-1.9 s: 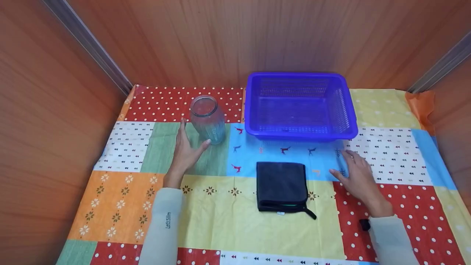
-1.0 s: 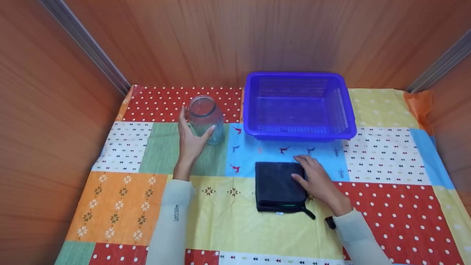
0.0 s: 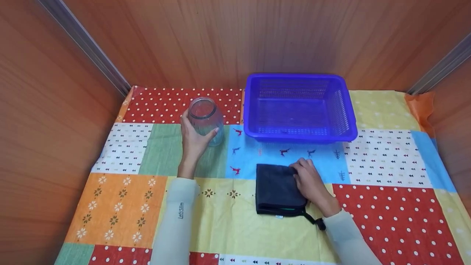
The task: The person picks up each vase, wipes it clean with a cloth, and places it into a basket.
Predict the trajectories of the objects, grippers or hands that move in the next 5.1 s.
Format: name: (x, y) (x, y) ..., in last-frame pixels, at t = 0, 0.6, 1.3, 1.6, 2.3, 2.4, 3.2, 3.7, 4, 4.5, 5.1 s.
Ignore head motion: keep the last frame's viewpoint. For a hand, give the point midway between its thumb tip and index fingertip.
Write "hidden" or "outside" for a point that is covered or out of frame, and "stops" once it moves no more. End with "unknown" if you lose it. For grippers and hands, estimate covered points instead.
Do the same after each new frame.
translucent blue ribbed glass vase: (207, 121) (207, 121) (207, 124) (211, 129) (222, 141) (224, 143) (240, 154) (251, 158) (255, 160) (259, 162) (261, 162)
dark gray folded cloth: (280, 189) (280, 192) (281, 190) (281, 189) (281, 180) (281, 179) (272, 173) (271, 173) (275, 174) (278, 172) (279, 173)
left hand: (200, 119) (200, 118) (201, 121) (204, 126) (216, 141) (218, 143) (233, 156) (244, 160) (249, 162) (254, 164) (256, 164)
right hand: (289, 170) (293, 171) (292, 168) (292, 167) (289, 163) (288, 162) (282, 158) (278, 155) (279, 154) (281, 157) (279, 166)

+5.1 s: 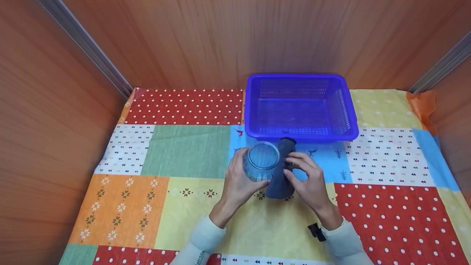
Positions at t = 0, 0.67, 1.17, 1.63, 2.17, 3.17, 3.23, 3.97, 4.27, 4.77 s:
dark gray folded cloth: (280, 172) (280, 172) (280, 173) (280, 174) (281, 177) (280, 184) (280, 184) (280, 182) (281, 180) (281, 176)
right hand: (281, 166) (280, 168) (280, 166) (280, 167) (283, 172) (277, 178) (277, 178) (278, 174) (282, 170) (281, 164)

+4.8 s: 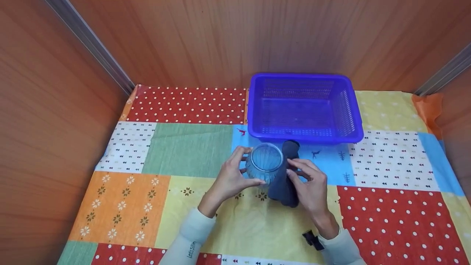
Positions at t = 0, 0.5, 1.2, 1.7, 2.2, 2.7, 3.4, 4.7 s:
dark gray folded cloth: (284, 177) (284, 177) (283, 183) (282, 188) (281, 188) (283, 182) (284, 178) (281, 189)
right hand: (284, 166) (283, 165) (284, 173) (279, 178) (279, 178) (285, 169) (283, 166) (278, 179)

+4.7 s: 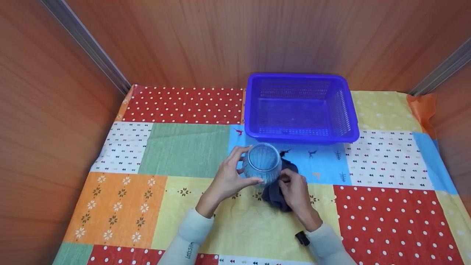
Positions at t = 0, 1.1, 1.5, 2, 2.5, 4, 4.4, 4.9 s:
dark gray folded cloth: (277, 189) (283, 177) (281, 177) (279, 185) (278, 188) (281, 177) stops
right hand: (275, 178) (281, 165) (281, 166) (278, 175) (275, 178) (281, 166) stops

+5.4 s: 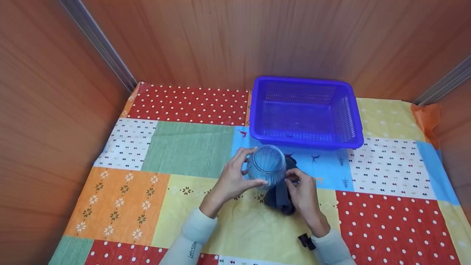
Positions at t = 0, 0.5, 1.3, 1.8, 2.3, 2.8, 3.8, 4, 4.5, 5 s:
dark gray folded cloth: (283, 189) (280, 193) (284, 186) (286, 180) (285, 180) (283, 185) (279, 195) (279, 194) (283, 188) (286, 182)
right hand: (282, 178) (279, 180) (285, 174) (284, 167) (284, 168) (286, 173) (278, 182) (278, 182) (284, 174) (286, 169)

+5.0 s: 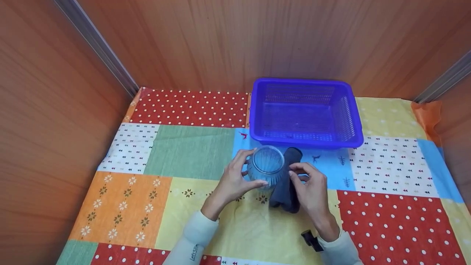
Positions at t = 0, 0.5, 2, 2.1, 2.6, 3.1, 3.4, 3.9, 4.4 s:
dark gray folded cloth: (286, 183) (284, 185) (284, 185) (284, 186) (284, 187) (282, 195) (282, 196) (283, 191) (286, 184)
right hand: (286, 169) (285, 173) (284, 172) (285, 172) (288, 176) (281, 184) (281, 183) (283, 178) (287, 171)

